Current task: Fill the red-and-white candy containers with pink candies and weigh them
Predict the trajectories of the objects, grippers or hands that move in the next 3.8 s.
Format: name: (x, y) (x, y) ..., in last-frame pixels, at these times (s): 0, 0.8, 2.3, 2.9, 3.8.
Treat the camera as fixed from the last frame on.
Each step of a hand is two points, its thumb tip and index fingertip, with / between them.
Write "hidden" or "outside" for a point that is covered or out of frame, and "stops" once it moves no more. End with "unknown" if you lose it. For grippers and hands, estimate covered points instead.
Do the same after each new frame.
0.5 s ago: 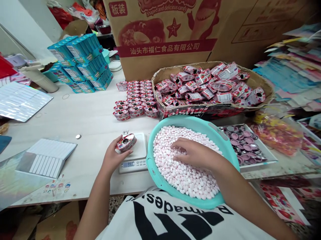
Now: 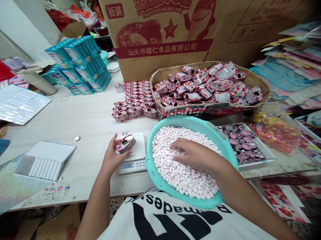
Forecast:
red-and-white candy container: (125, 144) (126, 144) (160, 140) (159, 142) (161, 143)
left hand: (130, 150)/(116, 134) (125, 151)/(115, 136) (150, 144)/(159, 136) (150, 147)/(159, 138) (152, 147)/(160, 139)
right hand: (174, 157)/(170, 149) (174, 156)/(170, 149) (177, 158)/(173, 151) (173, 150)/(166, 147) (176, 150)/(166, 147)

